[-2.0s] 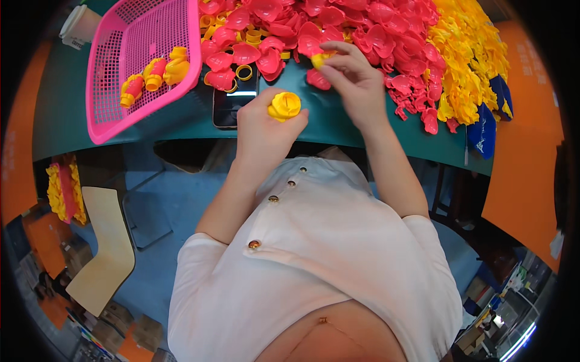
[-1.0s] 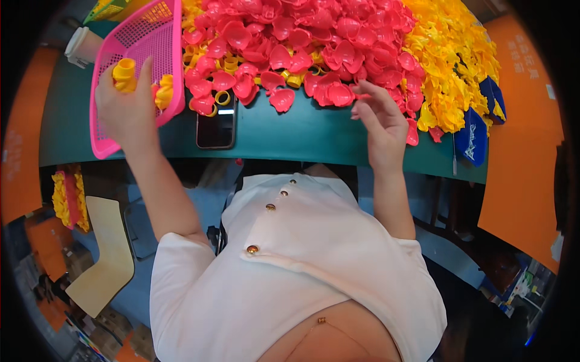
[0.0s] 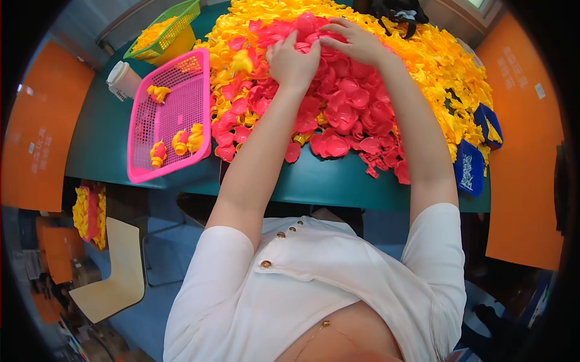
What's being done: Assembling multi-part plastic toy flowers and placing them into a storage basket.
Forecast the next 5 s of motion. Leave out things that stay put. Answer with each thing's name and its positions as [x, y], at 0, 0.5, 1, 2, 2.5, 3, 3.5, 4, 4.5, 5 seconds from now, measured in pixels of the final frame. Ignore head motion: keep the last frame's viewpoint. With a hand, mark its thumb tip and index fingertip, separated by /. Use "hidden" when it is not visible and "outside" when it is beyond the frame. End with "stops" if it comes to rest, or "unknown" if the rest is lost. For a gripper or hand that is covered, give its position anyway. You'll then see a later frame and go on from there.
bunch of red plastic shells: [306, 36] [370, 54] [336, 49] stops
bunch of yellow toy halves: [281, 7] [281, 7] outside [251, 13] [254, 22] [275, 65] [287, 84] stops
left hand: [318, 43]/[293, 32] [381, 65]/[366, 44] [276, 9]/[259, 12] [238, 19]/[232, 22] [257, 38]/[245, 20] [259, 75]/[270, 62] [259, 73]/[263, 66] [279, 146]/[268, 131] [226, 155]/[207, 148] [207, 174]/[200, 163]
right hand: [323, 43]/[323, 28] [377, 47]/[375, 36] [328, 8]/outside [269, 0]/[276, 4] [265, 16]/[260, 5] [297, 69]/[279, 43] [322, 104]/[308, 85] [297, 148]/[301, 132] [301, 131]/[300, 120] [309, 122]/[309, 113]

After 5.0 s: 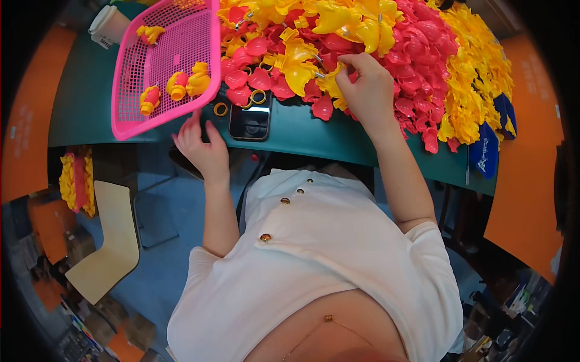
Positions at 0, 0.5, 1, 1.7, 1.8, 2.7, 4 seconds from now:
yellow toy half with metal pin: hidden hidden [377, 122] [390, 127] [375, 141] [373, 147] [325, 136]
small red insert: hidden hidden hidden hidden [406, 131] [406, 133] [329, 128]
left hand: [210, 121]/[202, 108] [255, 119]/[257, 108] outside/[445, 331] [370, 137]/[365, 108] [361, 133]/[364, 122] [363, 145]/[368, 137] [318, 122]/[319, 122]
right hand: [344, 69]/[344, 59] [370, 31]/[368, 27] unknown

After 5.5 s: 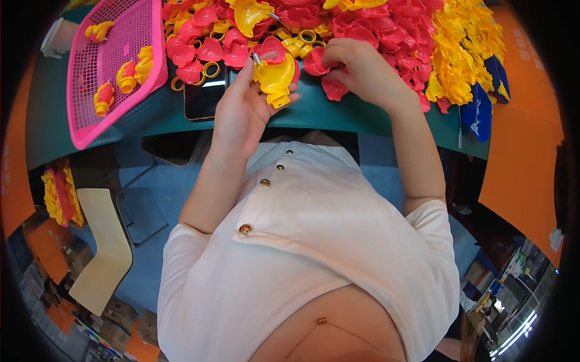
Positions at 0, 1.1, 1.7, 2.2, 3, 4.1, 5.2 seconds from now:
yellow toy half with metal pin: [275, 79] [317, 80] [346, 79] [342, 106] [344, 107] [346, 113] [376, 103]
red plastic shell: [334, 86] [326, 77] [337, 94] [325, 105] [329, 107] [331, 113] [360, 102]
yellow toy half: hidden hidden hidden [455, 92] [460, 94] [386, 123] [409, 111]
left hand: [248, 60]/[276, 57] [294, 57]/[318, 48] [329, 69]/[343, 63] [317, 79]/[341, 95] [326, 88]/[344, 93] [327, 97]/[343, 102] [361, 95]/[365, 89]
right hand: [327, 72]/[333, 62] [331, 91]/[331, 67] [334, 107]/[340, 94] [454, 95]/[464, 90] [468, 94]/[474, 88] [379, 137]/[397, 122] [390, 148]/[422, 97]

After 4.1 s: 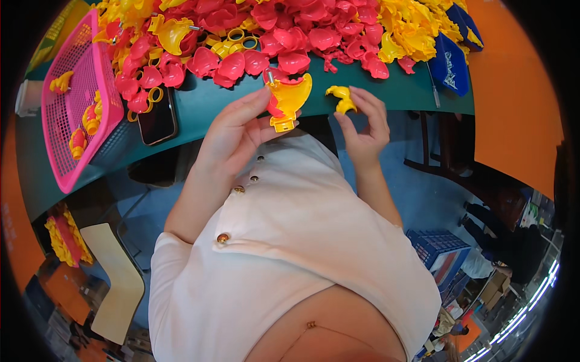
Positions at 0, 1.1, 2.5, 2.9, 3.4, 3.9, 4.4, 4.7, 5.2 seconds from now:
yellow toy half with metal pin: [289, 100] [304, 80] [285, 95] [289, 77] [164, 151] [155, 145] [168, 128] [179, 134] [186, 119]
red plastic shell: [274, 104] [290, 84] [301, 95] [303, 82] hidden hidden hidden hidden hidden
yellow toy half: [342, 99] [347, 77] [319, 99] [308, 99] [177, 146] [171, 136] [186, 125] [197, 132] [202, 119]
yellow collar ring: hidden hidden hidden hidden hidden [159, 88] [174, 120] [180, 128] [191, 113]
left hand: [263, 90]/[285, 89] [284, 77]/[296, 70] [312, 123]/[300, 60] [297, 119]/[285, 73] [194, 133]/[179, 130] [181, 131]/[169, 127] [195, 121]/[174, 112] [209, 132]/[195, 118] [218, 119]/[210, 97]
right hand: [337, 115]/[352, 95] [334, 124]/[359, 58] [313, 119]/[320, 60] [309, 110]/[324, 66] [221, 69]/[224, 61] [168, 97]/[164, 90] [184, 130]/[169, 110] [193, 141]/[175, 122] [200, 121]/[187, 107]

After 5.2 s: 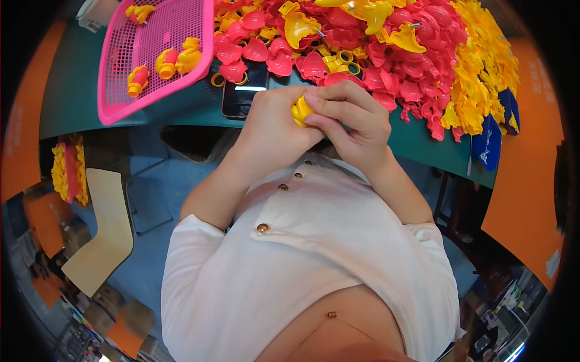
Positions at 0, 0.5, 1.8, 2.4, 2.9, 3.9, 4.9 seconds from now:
yellow toy half with metal pin: [300, 111] hidden [158, 72] stops
yellow toy half with metal pin: [405, 38] [405, 38] [360, 137] [355, 137] [355, 141] [318, 112] [357, 117]
small red insert: hidden hidden [403, 119] [379, 127] [369, 128] [325, 95] hidden
red plastic shell: hidden hidden [367, 108] [367, 108] [367, 108] [362, 109] [359, 123]
left hand: [321, 124]/[320, 102] [175, 30]/[147, 24] [349, 103]/[373, 118] [353, 110]/[368, 120] [358, 115]/[369, 125] [313, 94]/[324, 96] [341, 101]/[357, 99]
right hand: [311, 119]/[310, 102] [430, 89]/[431, 78] [403, 120]/[406, 117] [390, 127]/[389, 119] [375, 138]/[379, 132] [353, 123]/[363, 111] [363, 126]/[360, 123]

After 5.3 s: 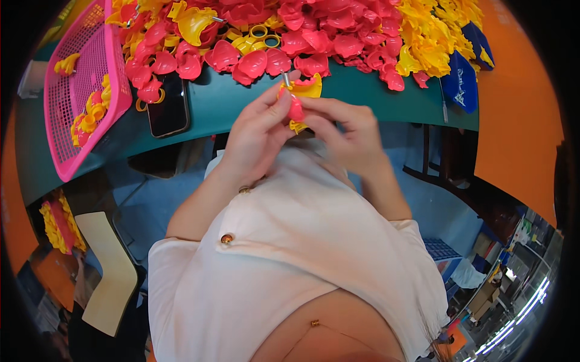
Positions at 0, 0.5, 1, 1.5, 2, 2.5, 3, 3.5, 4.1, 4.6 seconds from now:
yellow toy half with metal pin: [304, 93] [309, 98] [304, 97] [297, 98] [308, 94] [309, 94] [297, 104] [294, 104] [302, 113] [319, 96]
red plastic shell: [295, 108] [295, 104] [287, 101] [281, 105] [294, 99] [297, 99] [298, 100] [297, 97] [307, 112] [325, 104]
yellow toy half: [408, 62] [407, 57] [343, 92] [350, 98] [346, 92] [338, 96] [316, 104] [315, 105] [325, 116] [328, 121]
left hand: [283, 88]/[303, 82] [285, 90]/[305, 87] [275, 88]/[296, 88] [271, 89]/[290, 91] [283, 85]/[297, 83] [289, 82]/[300, 80] [302, 94]/[301, 78] [308, 111]/[301, 77] [312, 147]/[307, 77] [313, 135]/[301, 100]
right hand: [316, 107]/[315, 94] [398, 61]/[408, 62] [357, 99]/[349, 96] [346, 122]/[359, 78] [332, 134]/[355, 67] [326, 135]/[347, 70] [312, 137]/[319, 81] [310, 139]/[317, 84] [321, 137]/[327, 79] [351, 116]/[330, 71]

